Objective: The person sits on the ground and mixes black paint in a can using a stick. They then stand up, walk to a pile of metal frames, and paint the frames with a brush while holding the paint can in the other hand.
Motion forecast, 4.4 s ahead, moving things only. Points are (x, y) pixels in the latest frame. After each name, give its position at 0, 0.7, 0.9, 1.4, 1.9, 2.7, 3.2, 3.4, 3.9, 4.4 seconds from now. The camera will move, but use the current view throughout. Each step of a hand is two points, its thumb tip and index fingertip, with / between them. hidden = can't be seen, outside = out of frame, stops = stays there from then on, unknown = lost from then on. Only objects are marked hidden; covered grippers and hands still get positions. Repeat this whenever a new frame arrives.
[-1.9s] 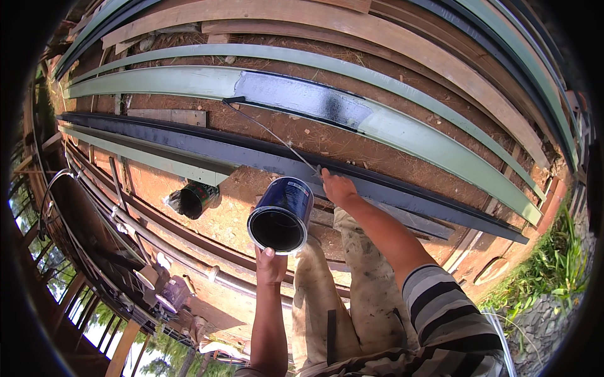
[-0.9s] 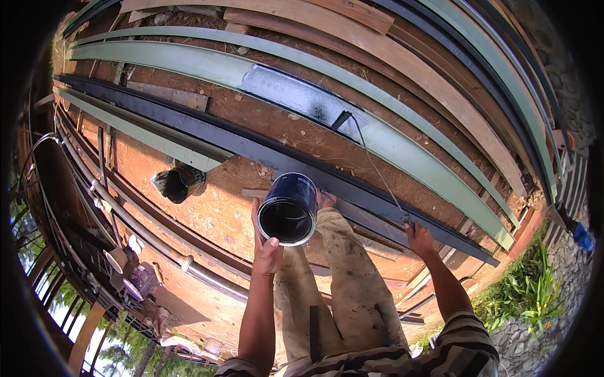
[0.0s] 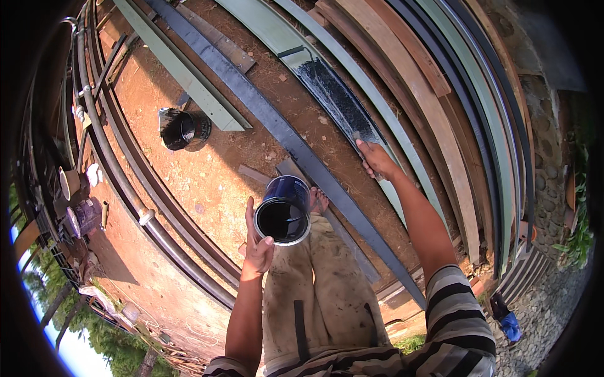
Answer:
blue can of black paint: (283, 211) (299, 206) (305, 209) (308, 210) (299, 212) (268, 208) (257, 197) (250, 199) (256, 199) (253, 193)
long-handled paint roller: (330, 96) (392, 175) (409, 202) (402, 193) (359, 116) (353, 116) (333, 70) (364, 126) (353, 104) (323, 74)
left hand: (274, 239)/(252, 200) (287, 232)/(268, 191) (294, 235)/(275, 193) (297, 237)/(275, 194) (288, 238)/(267, 197) (257, 235)/(238, 197) (246, 223)/(228, 190) (237, 224)/(227, 192) (246, 222)/(231, 194) (243, 214)/(228, 187)
right hand: (357, 139)/(362, 158) (421, 214)/(430, 230) (436, 240)/(442, 253) (424, 233)/(427, 248) (389, 165)/(399, 184) (381, 151)/(393, 155) (367, 116)/(377, 110) (382, 180)/(393, 176) (369, 162)/(380, 158) (342, 121)/(354, 119)

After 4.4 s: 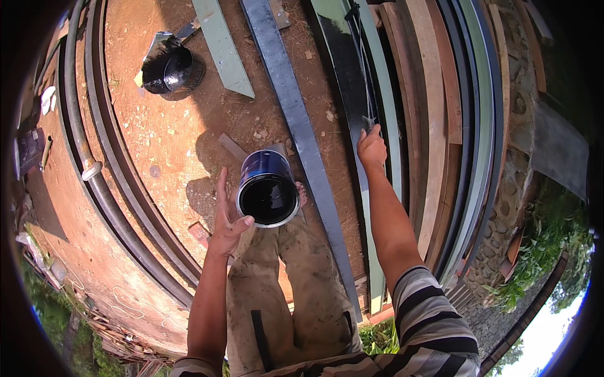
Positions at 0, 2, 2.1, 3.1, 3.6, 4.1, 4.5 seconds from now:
blue can of black paint: (267, 189) (305, 222) (306, 224) (353, 254) (360, 249) (357, 251) (364, 249)
long-handled paint roller: (364, 75) (379, 235) (377, 239) (385, 240) (383, 246) (383, 257) (379, 246)
left hand: (257, 219)/(224, 168) (297, 251)/(276, 195) (300, 251)/(282, 198) (351, 274)/(339, 235) (358, 272)/(340, 227) (354, 273)/(336, 231) (362, 267)/(350, 231)
right hand: (363, 131)/(373, 133) (388, 286)/(392, 279) (389, 290)/(391, 284) (390, 274)/(392, 270) (392, 282)/(393, 280) (391, 290)/(390, 294) (383, 282)/(381, 285)

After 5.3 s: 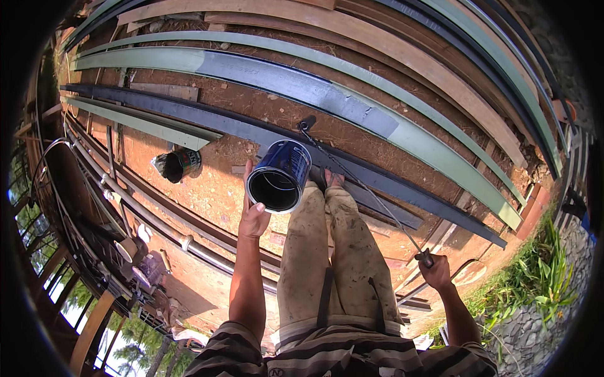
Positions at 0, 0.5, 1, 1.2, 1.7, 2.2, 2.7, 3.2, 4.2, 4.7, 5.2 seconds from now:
blue can of black paint: (279, 177) (278, 176) (274, 175) (274, 176) (284, 182) (289, 154) (295, 136) (295, 138) (299, 144) (306, 148) (302, 175)
long-handled paint roller: (366, 189) (366, 209) (370, 220) (370, 214) (370, 219) (399, 178) (398, 190) (402, 187) (398, 175) (407, 163) (423, 165)
left hand: (263, 206)/(252, 166) (262, 202)/(254, 165) (259, 201)/(255, 168) (261, 202)/(254, 167) (268, 207)/(258, 169) (281, 171)/(258, 165) (289, 149)/(261, 148) (291, 150)/(258, 146) (290, 158)/(262, 146) (295, 161)/(268, 149) (293, 189)/(267, 173)
right hand: (423, 260)/(419, 259) (436, 258)/(433, 260) (443, 260)/(441, 265) (442, 260)/(440, 263) (441, 261)/(440, 263) (417, 289)/(421, 290) (422, 291)/(421, 305) (428, 287)/(427, 302) (444, 264)/(451, 275) (435, 238)/(438, 248) (455, 210)/(457, 211)

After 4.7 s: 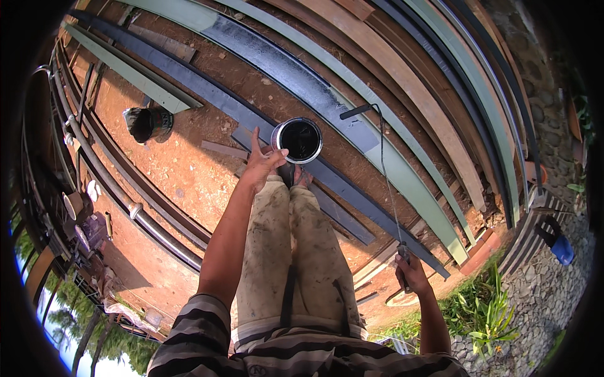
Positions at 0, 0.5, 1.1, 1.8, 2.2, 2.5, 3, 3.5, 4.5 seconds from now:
blue can of black paint: (297, 140) (285, 166) (292, 179) (282, 181) (277, 182) (270, 187) (250, 192) (216, 212) (137, 303)
long-handled paint roller: (387, 181) (396, 186) (389, 172) (349, 124) (351, 124) (332, 108) (356, 131) (287, 130) (154, 146)
left hand: (285, 150)/(257, 130) (274, 177)/(247, 154) (280, 195)/(255, 169) (270, 200)/(247, 175) (266, 203)/(242, 178) (260, 208)/(236, 185) (243, 212)/(224, 190) (211, 236)/(203, 215) (141, 317)/(144, 306)
right hand: (400, 254)/(400, 265) (418, 234)/(418, 236) (416, 225)/(425, 221) (387, 177)/(397, 172) (386, 176)/(396, 169) (364, 156)/(373, 148) (389, 184)/(395, 179) (337, 203)/(347, 195) (167, 151)/(174, 138)

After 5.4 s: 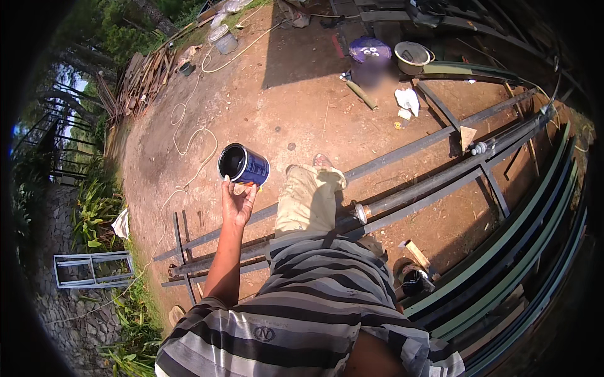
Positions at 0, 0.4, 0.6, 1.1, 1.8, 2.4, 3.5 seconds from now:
blue can of black paint: (243, 166) (251, 117) (245, 97) (213, 55) (203, 16) (210, 17) outside
left hand: (225, 179)/(237, 178) (244, 126)/(242, 129) (235, 105)/(229, 111) (207, 60)/(201, 72) (201, 17)/(194, 27) (206, 18)/(206, 23) outside
right hand: (391, 295)/(390, 296) (398, 225)/(403, 226) (388, 155)/(394, 157) (342, 101)/(345, 103) (281, 25)/(285, 28) (284, 24)/(285, 28) outside

